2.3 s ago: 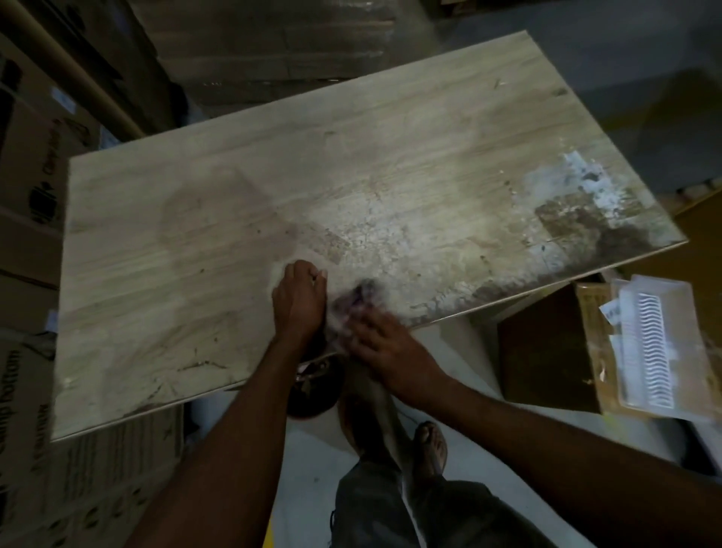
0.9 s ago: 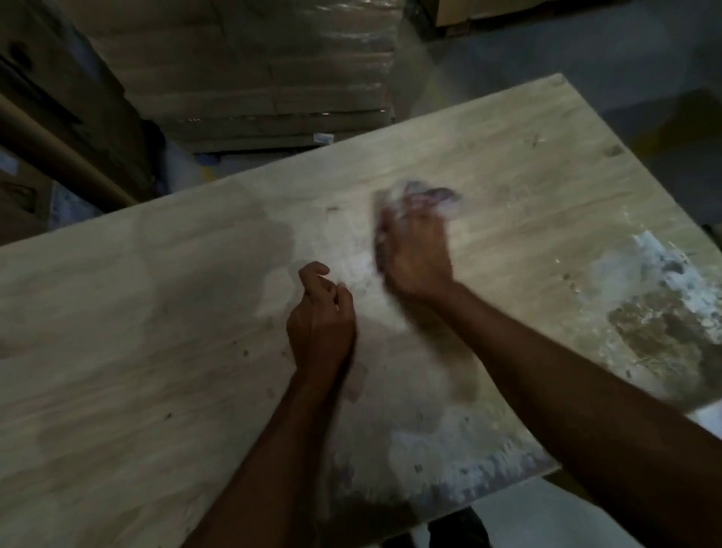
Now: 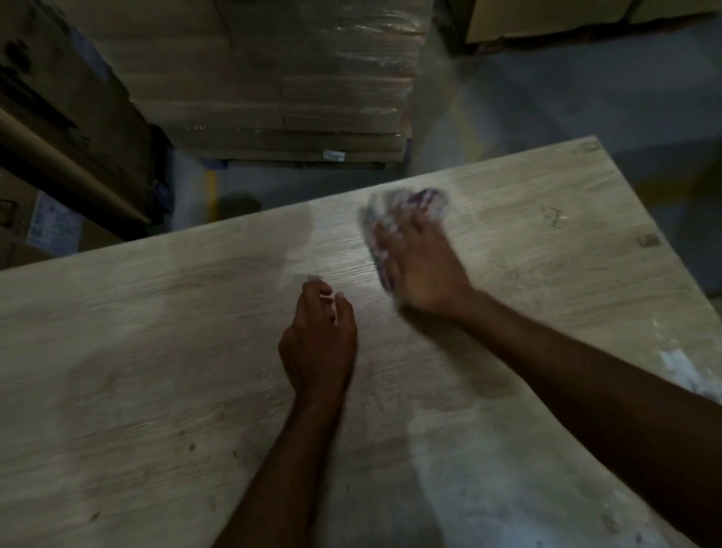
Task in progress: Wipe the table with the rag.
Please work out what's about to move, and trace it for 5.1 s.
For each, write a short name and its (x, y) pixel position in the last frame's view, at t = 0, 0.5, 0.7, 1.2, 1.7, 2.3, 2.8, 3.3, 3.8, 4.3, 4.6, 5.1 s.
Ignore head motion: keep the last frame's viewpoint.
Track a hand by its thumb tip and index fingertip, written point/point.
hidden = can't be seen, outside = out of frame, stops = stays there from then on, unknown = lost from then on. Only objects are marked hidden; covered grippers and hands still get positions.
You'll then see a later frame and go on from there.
purple and white checked rag: (400, 224) (475, 190) (485, 194) (408, 295) (504, 322) (531, 400) (457, 510) outside outside (619, 478) (639, 398) (544, 301)
left hand: (339, 297)/(332, 293) (368, 279)/(363, 289) (362, 270)/(359, 283) (340, 307)/(346, 287) (361, 410)/(358, 395) (345, 463)/(345, 473) (376, 507)/(370, 493) (385, 516)/(380, 493) (487, 543)/(492, 525) (500, 516)/(503, 501) (456, 471)/(458, 468) (452, 365)/(453, 357)
right hand: (395, 244)/(388, 209) (455, 206)/(453, 180) (453, 215)/(456, 179) (415, 314)/(402, 271) (466, 345)/(474, 296) (491, 419)/(503, 364) outside/(441, 499) outside outside (614, 544)/(578, 468) (571, 453)/(561, 395) (526, 339)/(522, 292)

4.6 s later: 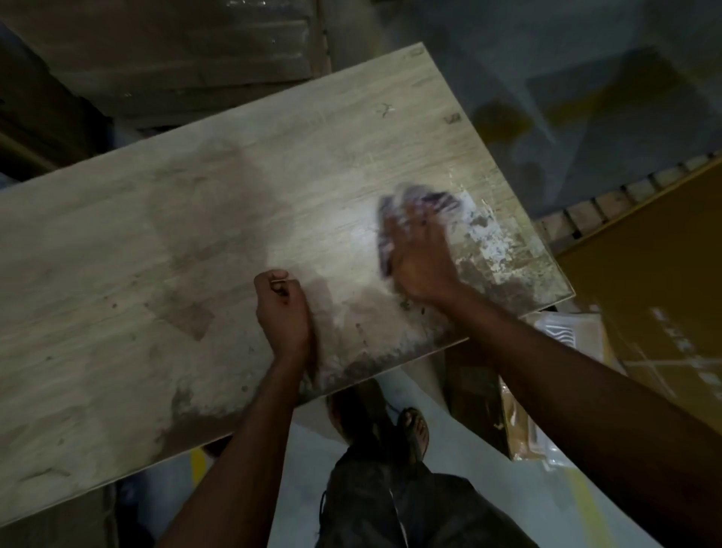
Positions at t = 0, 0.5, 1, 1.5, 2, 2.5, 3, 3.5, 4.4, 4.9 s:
purple and white checked rag: (415, 217) (367, 169) (289, 130) (358, 84) (409, 48) (427, 108) (404, 196) (484, 225) (511, 294) (417, 288)
left hand: (288, 279)/(287, 274) (292, 218)/(292, 212) (265, 155)/(261, 153) (275, 144)/(276, 142) (324, 135)/(322, 135) (330, 160)/(334, 163) (358, 221)/(358, 224) (368, 289)/(367, 286) (393, 321)/(387, 309) (287, 320)/(288, 319)
right hand: (377, 264)/(367, 226) (360, 202)/(351, 166) (294, 149)/(282, 121) (345, 108)/(347, 86) (380, 90)/(373, 69) (412, 130)/(404, 109) (413, 219)/(396, 191) (458, 251)/(456, 215) (511, 334)/(496, 292) (384, 331)/(380, 294)

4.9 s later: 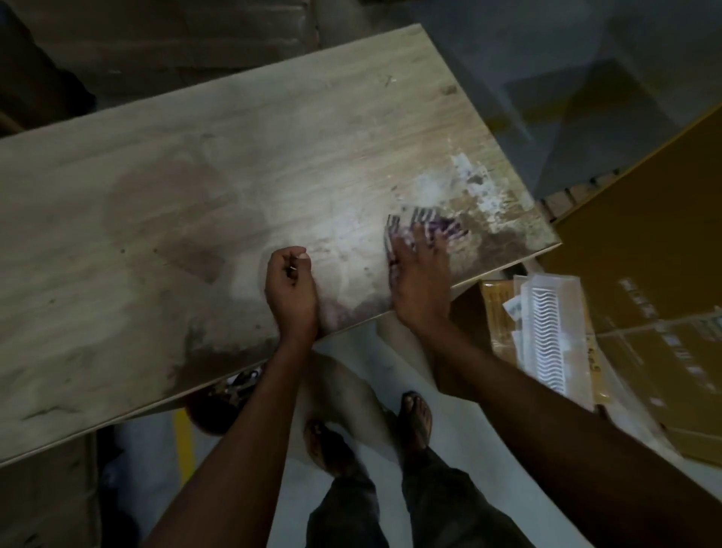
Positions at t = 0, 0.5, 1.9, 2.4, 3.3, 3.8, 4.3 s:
purple and white checked rag: (423, 232) (308, 190) (233, 230) (191, 327) (220, 186) (100, 219) (106, 330)
left hand: (302, 258)/(304, 256) (189, 275)/(189, 271) (77, 275)/(77, 269) (117, 199)/(116, 191) (152, 189)/(152, 180) (20, 274)/(23, 267) outside
right hand: (392, 273)/(388, 239) (287, 230)/(284, 203) (235, 264)/(214, 220) (211, 363)/(188, 358) (212, 234)/(194, 213) (94, 256)/(77, 223) (79, 387)/(63, 350)

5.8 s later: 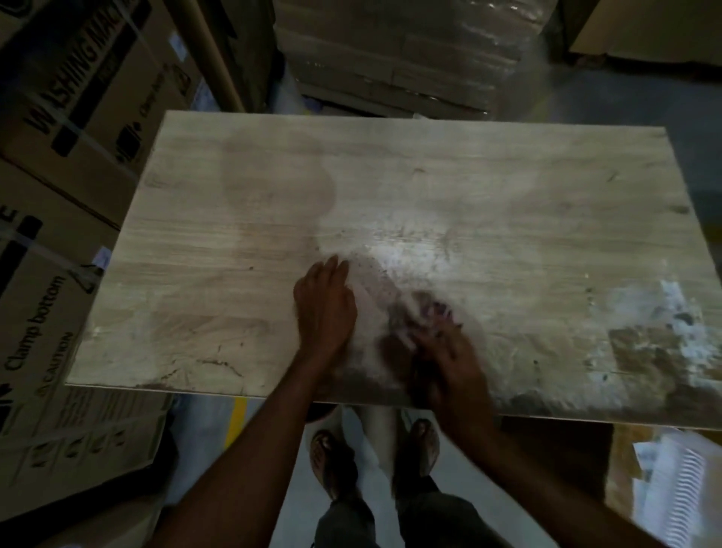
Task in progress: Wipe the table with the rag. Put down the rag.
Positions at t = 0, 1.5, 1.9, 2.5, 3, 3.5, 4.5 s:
purple and white checked rag: (420, 325) (531, 349) (651, 358) outside outside outside outside
left hand: (344, 294)/(342, 268) (415, 331)/(414, 312) (200, 185)/(312, 142) (89, 57)/outside unknown
right hand: (431, 370)/(413, 326) (548, 350)/(540, 316) (713, 360)/(696, 278) outside outside outside (719, 542)/outside

